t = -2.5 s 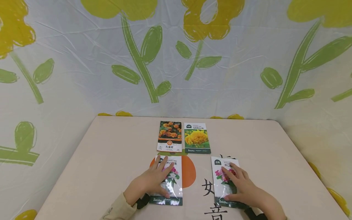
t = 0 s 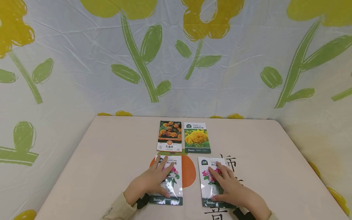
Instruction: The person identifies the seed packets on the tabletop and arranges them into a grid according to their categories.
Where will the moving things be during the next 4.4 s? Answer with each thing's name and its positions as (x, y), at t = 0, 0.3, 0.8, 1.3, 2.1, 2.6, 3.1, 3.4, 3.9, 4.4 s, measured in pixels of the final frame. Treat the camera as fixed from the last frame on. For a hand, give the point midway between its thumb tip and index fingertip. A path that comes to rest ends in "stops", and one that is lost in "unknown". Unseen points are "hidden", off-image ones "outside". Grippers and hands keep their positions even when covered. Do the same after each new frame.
pink flower seed packet: (215, 182) (213, 182) (212, 181) (209, 181) (207, 181) (206, 181) (203, 180) stops
right hand: (214, 184) (213, 185) (211, 184) (209, 184) (207, 184) (206, 184) (202, 183) stops

